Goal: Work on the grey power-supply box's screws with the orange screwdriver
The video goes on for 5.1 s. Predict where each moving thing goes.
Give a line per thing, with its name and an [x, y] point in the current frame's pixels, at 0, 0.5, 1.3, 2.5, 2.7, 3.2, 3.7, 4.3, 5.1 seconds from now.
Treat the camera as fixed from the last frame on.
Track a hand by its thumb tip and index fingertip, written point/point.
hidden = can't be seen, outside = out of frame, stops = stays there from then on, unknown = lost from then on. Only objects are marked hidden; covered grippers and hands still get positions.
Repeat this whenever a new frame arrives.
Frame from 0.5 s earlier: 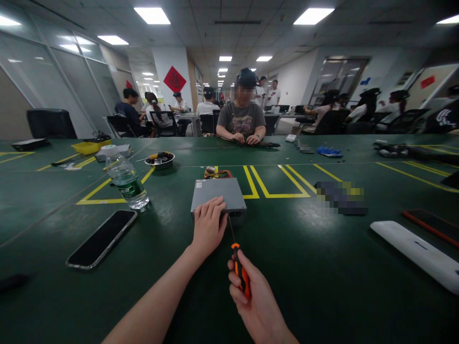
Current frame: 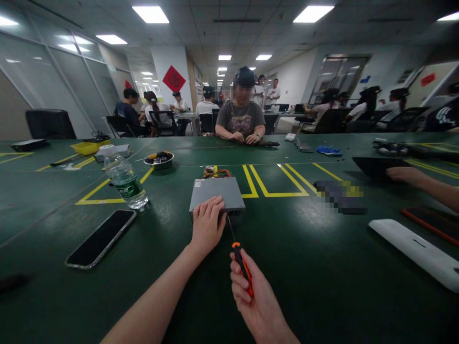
orange and black screwdriver: [239, 256] [254, 257] [249, 255] [251, 253] [251, 254] [251, 255] stops
right hand: [242, 249]/[234, 255] [256, 253]/[248, 256] [249, 252]/[244, 253] [244, 245]/[243, 258] [247, 243]/[244, 256] [251, 242]/[243, 253] [251, 244]/[243, 253] [252, 242]/[247, 251] [252, 243]/[249, 255]

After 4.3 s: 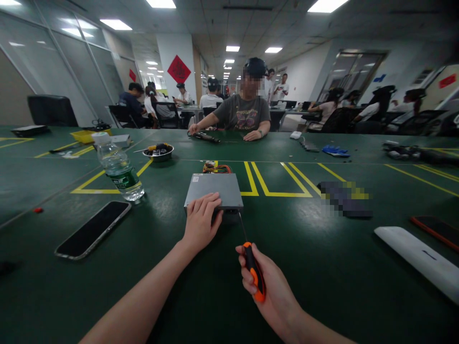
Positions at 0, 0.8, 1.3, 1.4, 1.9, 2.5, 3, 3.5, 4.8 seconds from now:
orange and black screwdriver: [250, 256] [250, 257] [249, 256] [247, 256] [236, 257] [233, 256] [232, 256] [228, 252] [228, 255]
left hand: [219, 212]/[222, 203] [220, 212]/[222, 203] [220, 212]/[222, 203] [220, 212]/[222, 203] [220, 213]/[222, 203] [219, 212]/[222, 203] [226, 220]/[227, 218] [225, 219]/[228, 218] [220, 212]/[223, 200]
right hand: [249, 243]/[242, 252] [248, 244]/[244, 256] [246, 241]/[244, 256] [246, 239]/[240, 255] [229, 248]/[230, 263] [227, 245]/[224, 255] [228, 246]/[228, 257] [233, 314]/[214, 291] [231, 303]/[222, 284]

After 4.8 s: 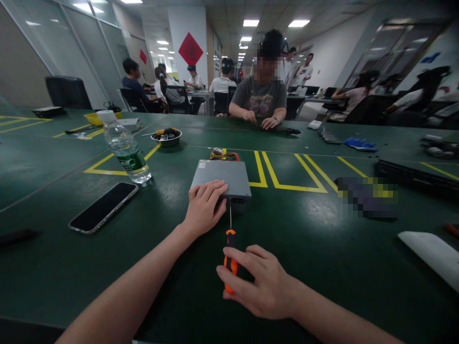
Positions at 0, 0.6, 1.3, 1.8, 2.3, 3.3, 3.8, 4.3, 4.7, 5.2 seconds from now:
orange and black screwdriver: [230, 245] [231, 245] [230, 246] [232, 246] [233, 245] [256, 243] [259, 244] [258, 243] [253, 244] [253, 253]
right hand: [230, 293]/[222, 272] [227, 288]/[227, 275] [224, 292]/[224, 273] [227, 298]/[229, 272] [229, 287]/[232, 273] [255, 288]/[250, 267] [259, 283]/[252, 266] [258, 283]/[250, 265] [253, 299]/[243, 265] [251, 292]/[244, 268]

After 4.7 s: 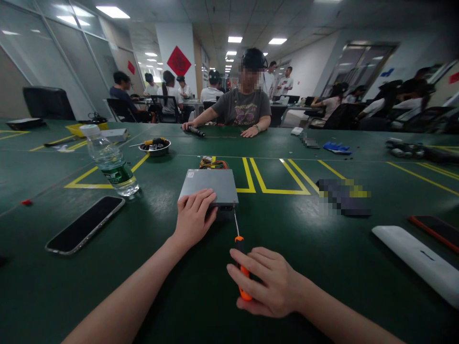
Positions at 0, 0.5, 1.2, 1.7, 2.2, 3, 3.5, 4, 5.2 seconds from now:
orange and black screwdriver: [240, 250] [239, 259] [239, 265] [235, 258] [243, 254] [245, 250] [237, 252] [233, 252] [232, 253]
left hand: [214, 208]/[217, 196] [212, 211]/[217, 199] [205, 215]/[211, 205] [206, 214]/[211, 203] [206, 212]/[212, 202] [209, 210]/[215, 199] stops
right hand: [241, 305]/[231, 272] [238, 298]/[231, 275] [238, 280]/[240, 269] [229, 270]/[234, 269] [244, 269]/[247, 250] [250, 272]/[233, 260] [230, 283]/[225, 268] [228, 298]/[227, 282] [227, 299]/[225, 275]

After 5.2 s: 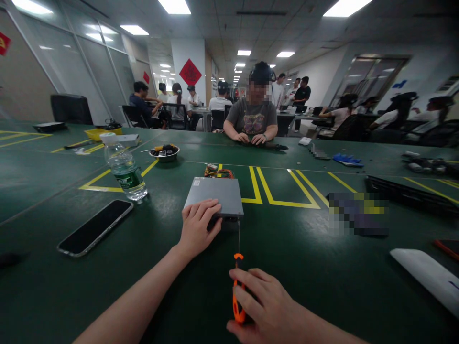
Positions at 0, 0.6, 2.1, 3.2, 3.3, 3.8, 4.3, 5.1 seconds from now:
orange and black screwdriver: [239, 269] [238, 274] [225, 269] [224, 268] [225, 268] [224, 269] [227, 265] [222, 269]
right hand: [233, 320]/[231, 293] [233, 329]/[234, 309] [227, 320]/[215, 300] [222, 323]/[216, 299] [222, 320]/[220, 300] [220, 322]/[220, 304] [232, 324]/[216, 299] [221, 323]/[211, 298]

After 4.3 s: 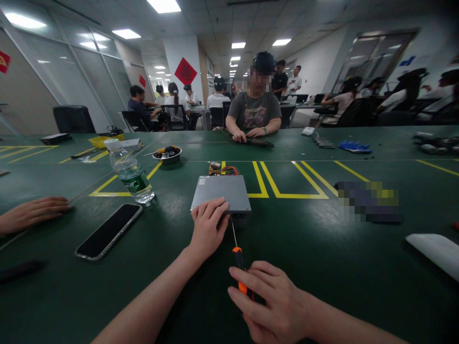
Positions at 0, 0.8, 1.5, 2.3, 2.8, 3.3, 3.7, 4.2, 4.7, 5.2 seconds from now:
right hand: [249, 317]/[231, 294] [237, 316]/[225, 293] [236, 307]/[231, 294] [238, 314]/[228, 289] [237, 314]/[229, 289] [237, 317]/[230, 288] [240, 302]/[228, 286] [239, 305]/[228, 287] [233, 323]/[227, 286] [232, 324]/[227, 286]

